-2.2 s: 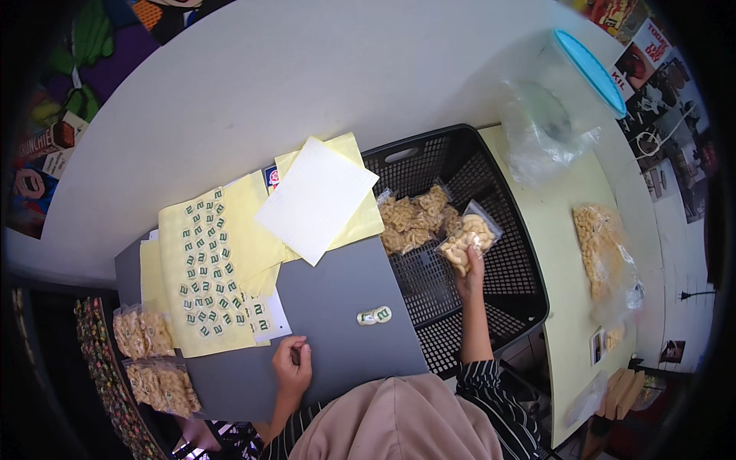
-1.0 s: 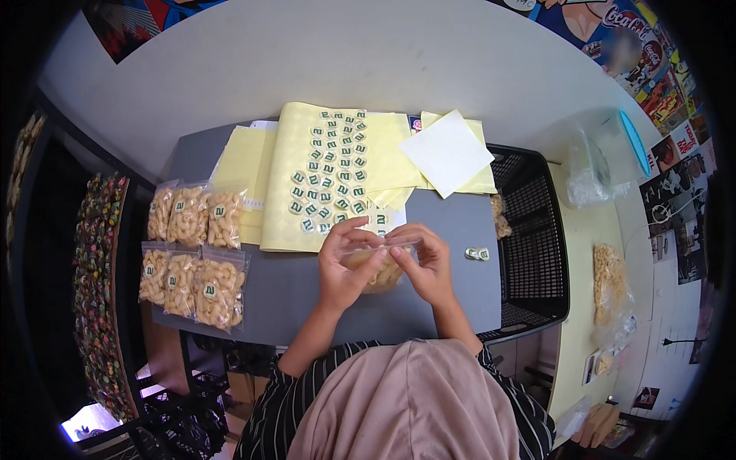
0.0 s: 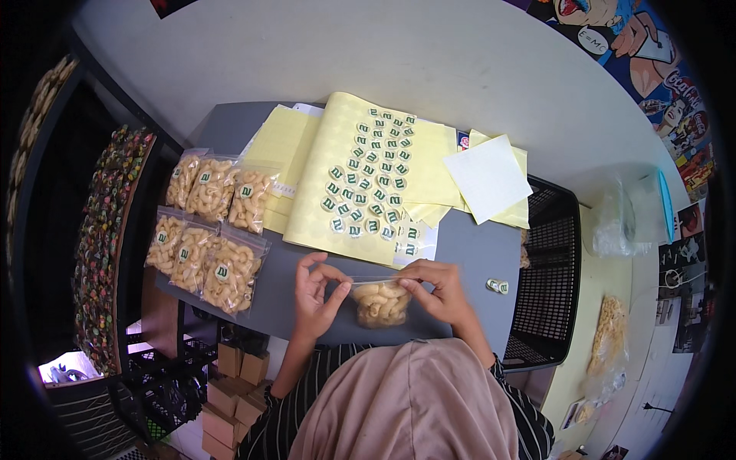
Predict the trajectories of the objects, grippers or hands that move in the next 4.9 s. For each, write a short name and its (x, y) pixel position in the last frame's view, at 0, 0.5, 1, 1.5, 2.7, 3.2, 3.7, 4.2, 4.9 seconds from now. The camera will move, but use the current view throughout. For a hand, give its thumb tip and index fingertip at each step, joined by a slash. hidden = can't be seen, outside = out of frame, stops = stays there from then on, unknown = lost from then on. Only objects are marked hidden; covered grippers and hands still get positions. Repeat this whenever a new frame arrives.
clear zip bag of macaroni snacks: (381, 302) (356, 310) (352, 309) (352, 309) (398, 287) (396, 271) (389, 268) stops
round sticker with green logo: hidden hidden hidden (377, 210) (463, 206) (411, 276) (394, 278) stops
left hand: (349, 287)/(326, 255) (358, 276)/(356, 266) (370, 271)/(351, 233) (369, 270)/(352, 231) (399, 296)/(401, 264) (383, 267)/(395, 260) (376, 264)/(387, 252) stops
right hand: (403, 281)/(398, 277) (398, 250)/(396, 246) (379, 226)/(370, 222) (380, 229)/(380, 226) (425, 254)/(464, 214) (422, 282)/(426, 275) (407, 280)/(408, 273) stops

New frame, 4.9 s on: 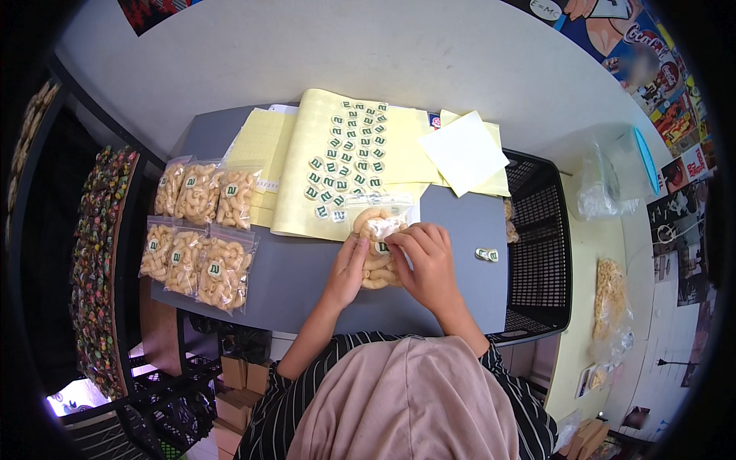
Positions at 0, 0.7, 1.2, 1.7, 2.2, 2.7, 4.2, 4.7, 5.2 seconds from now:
clear zip bag of macaroni snacks: (377, 245) (406, 251) (411, 254) (412, 256) (384, 259) (279, 196) (232, 195) stops
round sticker with green logo: (382, 247) (410, 259) (418, 258) (418, 266) (386, 269) (279, 188) (223, 188) stops
left hand: (363, 238)/(375, 229) (403, 258)/(400, 231) (415, 267)/(405, 232) (411, 263)/(404, 229) (379, 260)/(370, 237) (242, 320)/(202, 303) (217, 313)/(202, 301) (436, 275)/(437, 244) (432, 266)/(435, 244)
right hand: (395, 249)/(394, 240) (411, 253)/(442, 207) (420, 243)/(437, 203) (423, 248)/(436, 210) (388, 273)/(399, 222) (288, 192)/(311, 149) (366, 215)/(369, 215) (537, 282)/(551, 282) (486, 250)/(485, 257)

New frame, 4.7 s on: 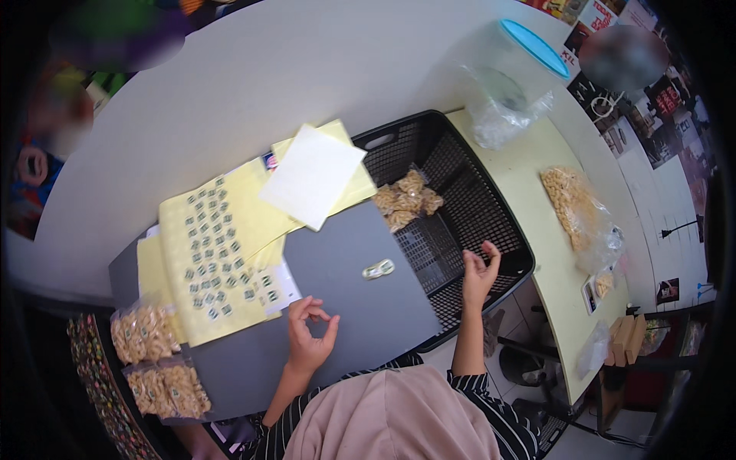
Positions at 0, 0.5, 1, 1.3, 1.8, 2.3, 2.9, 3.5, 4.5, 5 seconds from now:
clear zip bag of macaroni snacks: (399, 220) (399, 220) (396, 228) (414, 231) (414, 252) (290, 314) (269, 332) (309, 296) (303, 290) (303, 290)
left hand: (333, 318)/(309, 298) (337, 303)/(326, 284) (337, 307)/(328, 292) (338, 302)/(331, 287) (350, 294)/(337, 269) (295, 321)/(287, 298) (270, 333)/(258, 310) (241, 344)/(223, 332) (269, 311)/(244, 277) (270, 311)/(247, 279)
right hand: (467, 253)/(485, 243) (417, 230)/(420, 235) (409, 223)/(408, 229) (430, 236)/(426, 238) (444, 234)/(435, 232) (297, 334)/(302, 288) (280, 338)/(280, 303) (312, 284)/(325, 262) (264, 285)/(265, 281) (265, 280)/(264, 277)

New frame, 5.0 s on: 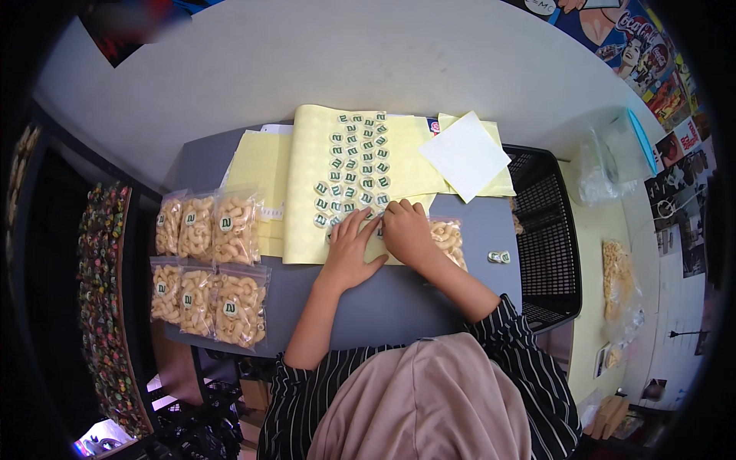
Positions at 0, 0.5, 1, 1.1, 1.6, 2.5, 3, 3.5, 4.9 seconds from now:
clear zip bag of macaroni snacks: (446, 245) (446, 245) (446, 245) (446, 245) (446, 245) (431, 260) (445, 252) (416, 256) (410, 254)
round sticker with green logo: hidden hidden hidden hidden hidden (459, 212) (501, 213) (464, 239) (425, 256)
left hand: (384, 257)/(377, 217) (384, 258)/(378, 217) (385, 259)/(377, 218) (384, 259)/(378, 217) (382, 258)/(379, 217) (383, 257)/(375, 204) (386, 259)/(376, 217) (419, 268)/(410, 240) (426, 276)/(406, 234)
right hand: (391, 227)/(390, 223) (388, 230)/(389, 227) (388, 239)/(384, 233) (386, 239)/(384, 234) (385, 247)/(383, 240) (443, 255)/(461, 221) (463, 249)/(493, 221) (455, 251)/(471, 234) (430, 264)/(433, 247)

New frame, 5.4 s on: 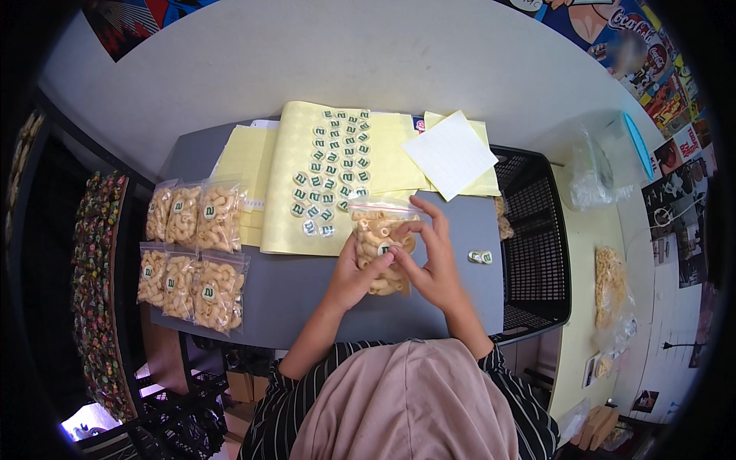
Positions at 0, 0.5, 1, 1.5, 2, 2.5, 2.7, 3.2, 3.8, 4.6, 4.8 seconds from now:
clear zip bag of macaroni snacks: (382, 247) (381, 249) (372, 260) (344, 277) (295, 307) (268, 301) stops
clear zip bag of macaroni snacks: hidden hidden hidden hidden hidden hidden hidden hidden hidden (527, 229) (508, 218)
round sticker with green logo: (385, 251) (387, 254) (379, 269) (349, 289) (296, 316) (264, 298) (270, 294) stops
left hand: (388, 255)/(376, 224) (387, 261)/(374, 226) (383, 269)/(367, 234) (355, 286)/(337, 250) (315, 317)/(291, 280) (316, 377)/(318, 333) (340, 374)/(356, 329) (419, 267)/(418, 264) (415, 272)/(418, 270) (435, 264)/(431, 251) (461, 256)/(451, 229)
right hand: (394, 250)/(400, 231) (396, 248)/(399, 223) (387, 256)/(386, 230) (359, 284)/(349, 247) (314, 310)/(302, 269) (288, 312)/(291, 267) (296, 309)/(303, 263) (533, 263)/(531, 264) (455, 243)/(450, 250) (525, 256)/(521, 260) (506, 260)/(508, 264)

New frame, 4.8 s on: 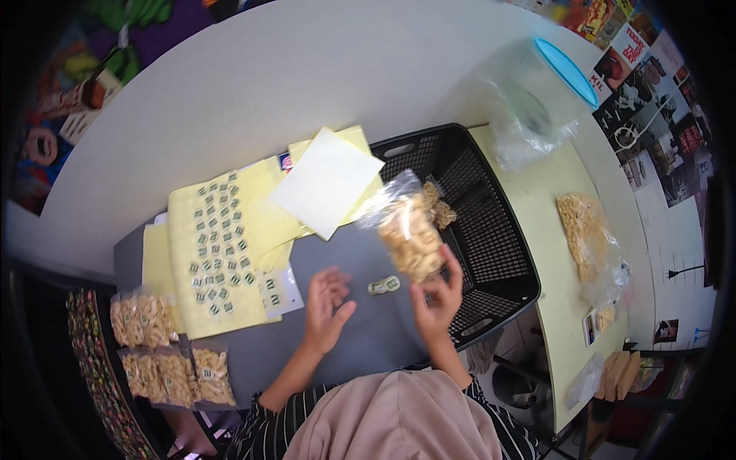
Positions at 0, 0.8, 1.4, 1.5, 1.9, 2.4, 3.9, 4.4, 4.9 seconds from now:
clear zip bag of macaroni snacks: (407, 230) (291, 313) (285, 308) (284, 304) (311, 283) (306, 286) stops
left hand: (348, 301)/(333, 272) (289, 333)/(282, 307) (282, 327)/(272, 302) (284, 323)/(270, 300) (249, 342)/(227, 330) (242, 313)/(215, 299) (244, 314)/(227, 292) stops
right hand: (412, 283)/(415, 287) (293, 343)/(301, 312) (289, 334)/(292, 302) (290, 326)/(294, 295) (316, 288)/(332, 254) (240, 304)/(231, 293) (245, 303)/(235, 296) (246, 304)/(233, 297) (245, 308)/(240, 304)

